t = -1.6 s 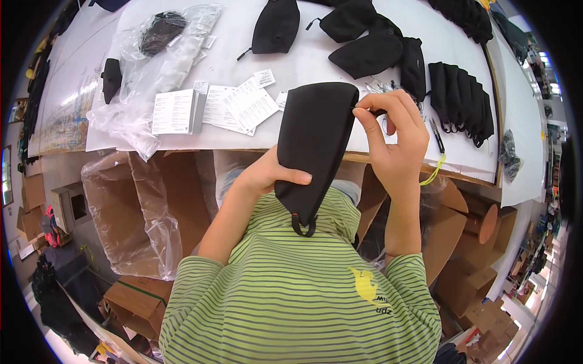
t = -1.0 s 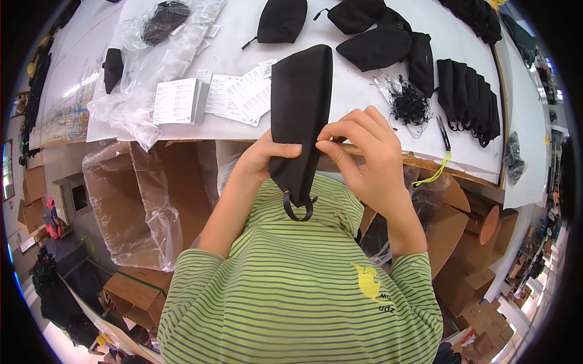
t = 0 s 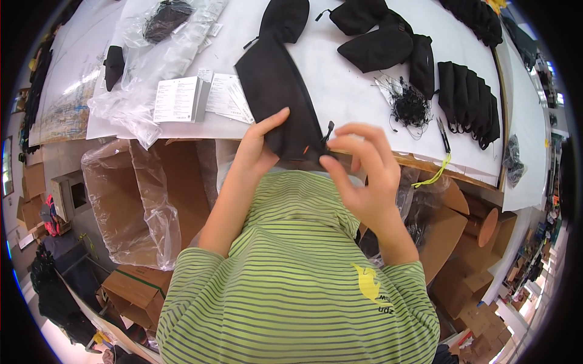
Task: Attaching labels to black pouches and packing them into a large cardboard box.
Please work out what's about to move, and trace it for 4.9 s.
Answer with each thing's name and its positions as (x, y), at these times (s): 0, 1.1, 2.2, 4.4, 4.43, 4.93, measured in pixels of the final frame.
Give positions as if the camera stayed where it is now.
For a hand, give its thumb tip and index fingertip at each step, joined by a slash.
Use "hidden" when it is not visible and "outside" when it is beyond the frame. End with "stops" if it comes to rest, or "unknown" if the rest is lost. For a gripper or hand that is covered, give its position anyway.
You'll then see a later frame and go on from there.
black zippered pouch: (281, 102) (414, 117) (496, 119) stops
folded black and white hang tag: (240, 96) (240, 96) (246, 98) (311, 133) (311, 133) (312, 139)
left hand: (282, 112)/(296, 110) (289, 122)/(292, 112) (253, 110)/(240, 87) (318, 125)/(322, 107) (319, 126)/(322, 107) (322, 128)/(314, 98)
right hand: (326, 166)/(335, 143) (437, 139)/(441, 131) (499, 123)/(501, 125) (345, 121)/(348, 116) (345, 121)/(348, 116) (344, 128)/(346, 122)

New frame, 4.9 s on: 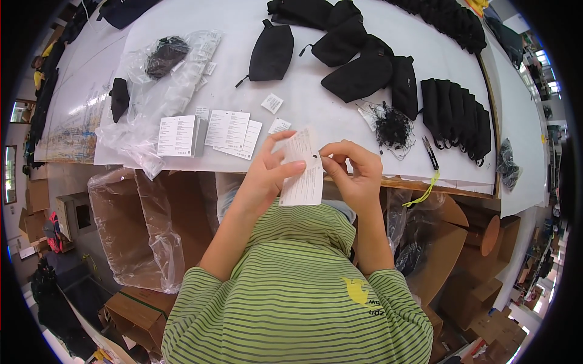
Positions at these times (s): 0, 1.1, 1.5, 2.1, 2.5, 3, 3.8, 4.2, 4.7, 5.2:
folded black and white hang tag: (302, 169) hidden hidden hidden (332, 213) (332, 213) hidden hidden (317, 218) (320, 162)
round wooden stool: hidden hidden hidden hidden hidden (265, 282) (280, 277) (280, 274) (261, 284) hidden
left hand: (301, 161)/(295, 134) (329, 214)/(334, 205) (326, 207)/(324, 202) (202, 212)/(205, 215) (173, 213)/(172, 219) (182, 200)/(176, 205) (312, 202)/(315, 202) (310, 205)/(310, 205) (321, 222)/(323, 209) (316, 135)/(309, 132)
right hand: (321, 160)/(322, 154) (333, 209)/(332, 209) (328, 205)/(326, 206) (338, 237)/(332, 234) (303, 272)/(297, 269) (299, 282)/(300, 282) (284, 301)/(285, 301) (286, 302)/(285, 302) (297, 289)/(296, 288) (339, 199)/(336, 202)

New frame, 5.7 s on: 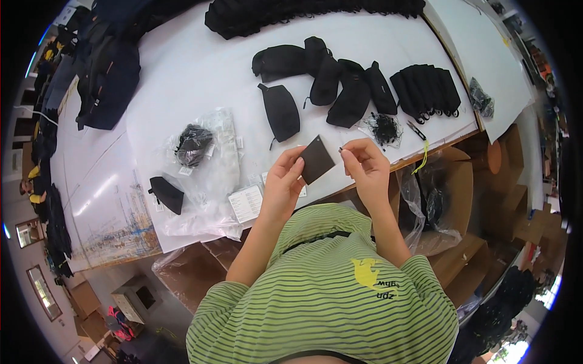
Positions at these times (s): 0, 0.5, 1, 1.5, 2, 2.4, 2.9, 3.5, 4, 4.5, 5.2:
black zippered pouch: (281, 112) (281, 112) (281, 112) (281, 112) (281, 112) (281, 112) (281, 112) (281, 112) (281, 112) (281, 112) (270, 123)
folded black and white hang tag: (314, 160) (351, 166) (371, 150) (375, 153) (375, 161) (376, 164) (383, 168) (374, 147) (370, 150) (375, 161) (366, 131)
thin black tag string: (342, 149) (355, 132) (383, 126) (392, 124) (389, 133) (389, 138) (392, 137) hidden hidden (376, 135) (377, 112)
left hand: (302, 158)/(307, 146) (357, 156)/(345, 142) (373, 130)/(365, 118) (374, 128)/(370, 123) (366, 139)/(364, 136) (364, 147)/(365, 140) (363, 148)/(365, 146) (378, 138)/(370, 129) (379, 145)/(374, 128) (375, 138)/(374, 137) (255, 94)/(244, 101)
right hand: (344, 153)/(344, 151) (370, 132)/(372, 133) (386, 129)/(387, 127) (395, 125)/(394, 122) (395, 135)/(394, 132) (394, 139)/(394, 136) (398, 137)/(397, 134) (388, 123)/(388, 122) (383, 134)/(386, 133) (381, 135)/(379, 140) (377, 113)/(374, 118)

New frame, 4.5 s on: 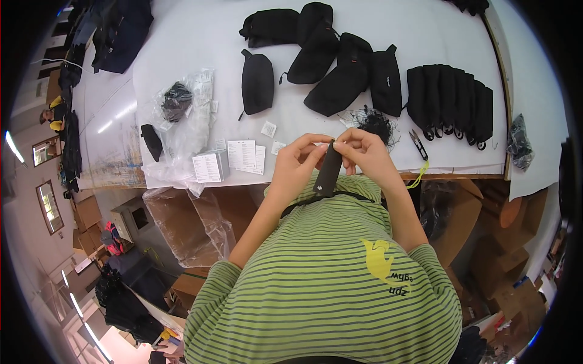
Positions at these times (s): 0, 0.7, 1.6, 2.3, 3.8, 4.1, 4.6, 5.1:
black zippered pouch: (258, 84) (259, 89) (290, 150) (296, 184) (299, 191) (323, 186) (339, 173) (332, 152)
folded black and white hang tag: (329, 169) (340, 124) (319, 151) (326, 160) (320, 168) (321, 160) (356, 155) (362, 132)
thin black tag string: (333, 141) (354, 111) (308, 161) (322, 167) (316, 177) (338, 174) (373, 155) (378, 133)
left hand: (324, 145)/(329, 143) (248, 58)/(238, 63) (302, 166)/(301, 163) (312, 173)/(312, 170) (304, 170)/(308, 166) (317, 169)/(325, 159) (320, 182)/(320, 169) (316, 158)/(312, 151)
right hand: (337, 144)/(336, 148) (352, 112)/(348, 118) (313, 168)/(313, 162) (333, 159)/(336, 158) (321, 171)/(324, 172) (347, 157)/(343, 170) (390, 140)/(380, 153) (394, 123)/(384, 133)

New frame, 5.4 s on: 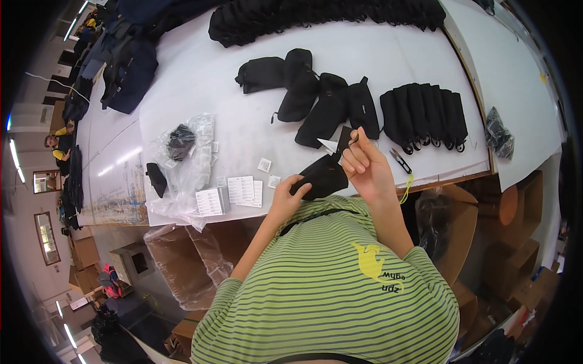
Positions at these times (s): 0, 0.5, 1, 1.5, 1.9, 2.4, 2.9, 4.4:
black zippered pouch: (322, 177) (317, 170) (320, 194) (312, 186) (284, 155) (299, 160) stops
folded black and white hang tag: (340, 142) (332, 133) (312, 147) (353, 170) (369, 159) (367, 128) (358, 124) (284, 144)
left hand: (310, 186)/(304, 180) (306, 183)/(305, 178) (300, 197)/(312, 181) (293, 188)/(303, 174) (284, 169)/(279, 161) (301, 173)/(295, 168) (305, 177)/(298, 170) (288, 149)/(288, 145)
right hand: (363, 130)/(355, 137) (367, 137)/(357, 144) (322, 173)/(317, 151) (356, 164)/(343, 150) (368, 153)/(362, 146) (377, 133)/(375, 133) (363, 114)/(354, 120) (294, 149)/(300, 144)

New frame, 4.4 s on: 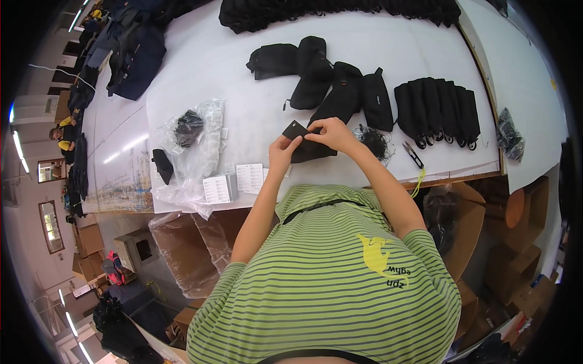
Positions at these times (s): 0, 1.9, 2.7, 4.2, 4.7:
black zippered pouch: (312, 149) (304, 146) (315, 143) (306, 139) (321, 137)
folded black and white hang tag: (295, 132) (306, 149) hidden hidden hidden
left hand: (300, 137)/(299, 134) (305, 146)/(302, 142) (315, 148)/(316, 143) (306, 138)/(308, 135) (324, 138)/(322, 135)
right hand: (306, 137)/(312, 132) (316, 153)/(321, 148) (335, 149)/(334, 132) (336, 130)/(323, 136) (341, 104)/(345, 102)

